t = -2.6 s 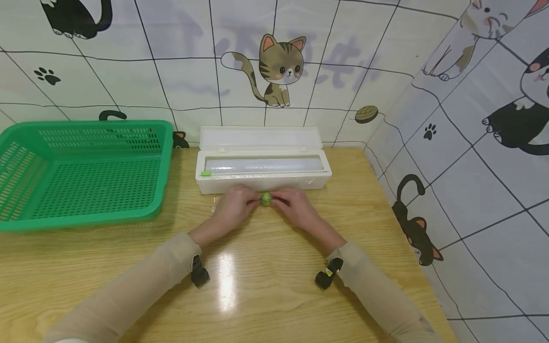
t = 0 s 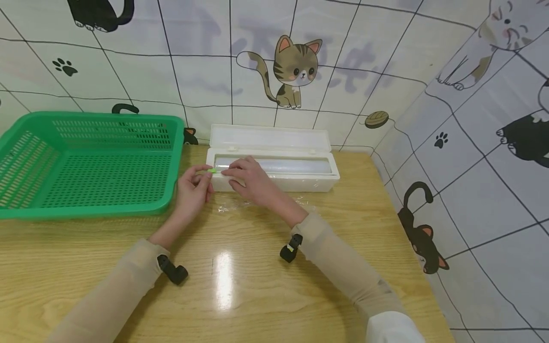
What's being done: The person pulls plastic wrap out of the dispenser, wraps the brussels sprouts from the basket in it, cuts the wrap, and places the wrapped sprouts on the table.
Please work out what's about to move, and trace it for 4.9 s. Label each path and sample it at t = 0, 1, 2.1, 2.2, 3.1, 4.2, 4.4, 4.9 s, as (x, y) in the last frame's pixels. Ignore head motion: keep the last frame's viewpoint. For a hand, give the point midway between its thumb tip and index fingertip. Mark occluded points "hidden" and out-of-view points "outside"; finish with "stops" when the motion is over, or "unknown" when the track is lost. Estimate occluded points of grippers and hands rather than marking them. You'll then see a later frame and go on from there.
right hand: (229, 178) (227, 175) (211, 172) (210, 172) (218, 172) (221, 169) (217, 172) (217, 171)

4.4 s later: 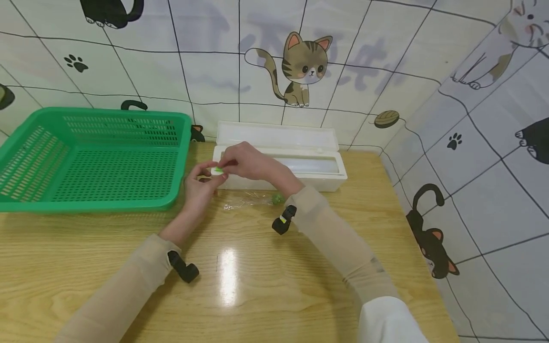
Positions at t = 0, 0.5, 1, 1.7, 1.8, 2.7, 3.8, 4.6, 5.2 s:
green slide cutter: (220, 170) hidden hidden hidden hidden hidden hidden (344, 174) (345, 174)
left hand: (224, 169) (225, 167) (225, 168) (225, 169) (224, 169) (225, 169) (226, 169) (224, 170) (265, 196)
right hand: (223, 170) (223, 169) (238, 170) (260, 172) (265, 173) (308, 175) (349, 176) (353, 175) (322, 195)

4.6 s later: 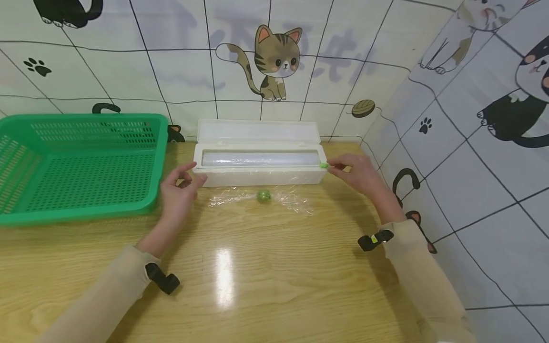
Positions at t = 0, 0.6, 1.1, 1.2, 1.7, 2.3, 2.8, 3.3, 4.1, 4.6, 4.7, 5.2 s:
left hand: (203, 169) (245, 192) (230, 167) (228, 167) (229, 171) (227, 184) (225, 205) (224, 211) (237, 210) (265, 200) (265, 200) (265, 195)
right hand: (332, 166) (303, 187) (304, 168) (304, 168) (305, 172) (310, 189) (310, 210) (306, 217) (301, 205) (273, 200) (272, 201) (270, 197)

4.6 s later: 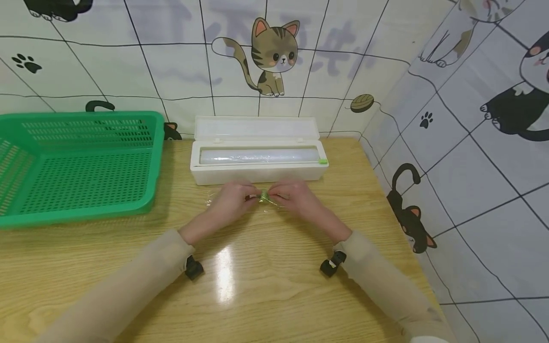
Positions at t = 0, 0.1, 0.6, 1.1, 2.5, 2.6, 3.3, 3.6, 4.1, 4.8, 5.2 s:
brussels sprout: (264, 197) (263, 196) (263, 191) (263, 191) (265, 215) (265, 218) (261, 228) (258, 236) stops
sheet of clear plastic wrap: (264, 199) (263, 198) (263, 192) (263, 192) (265, 214) (266, 218) (263, 230) (258, 238) (258, 240) (260, 245) (260, 245)
left hand: (264, 197) (264, 198) (264, 193) (265, 194) (262, 213) (262, 217) (260, 217) (263, 224) (263, 224) (252, 228) (253, 224)
right hand: (272, 198) (271, 199) (269, 195) (269, 193) (275, 218) (275, 222) (269, 241) (262, 253) (263, 254) (267, 228) (262, 228)

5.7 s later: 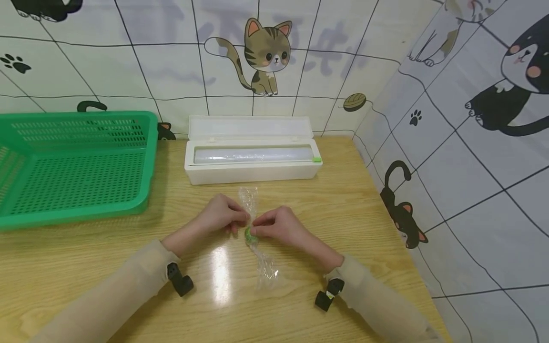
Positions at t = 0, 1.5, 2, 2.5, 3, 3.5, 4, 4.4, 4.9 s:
left hand: (251, 219) (255, 224) (256, 224) (256, 226) (255, 224) (256, 223) (254, 227) (254, 234) (254, 234)

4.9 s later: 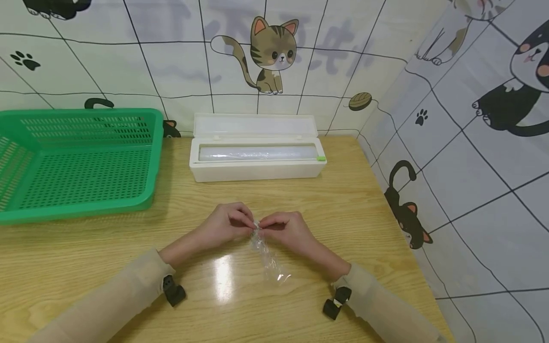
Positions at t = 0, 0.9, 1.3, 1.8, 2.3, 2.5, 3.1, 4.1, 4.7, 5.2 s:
sheet of clear plastic wrap: (262, 245) (257, 238) (256, 236) (253, 232) (251, 230) (251, 230) (254, 228) (257, 219) (252, 221) (251, 222)
left hand: (258, 232) (254, 227) (253, 225) (253, 225) (249, 225) (249, 225) (251, 226) (252, 224) (253, 227) (254, 228)

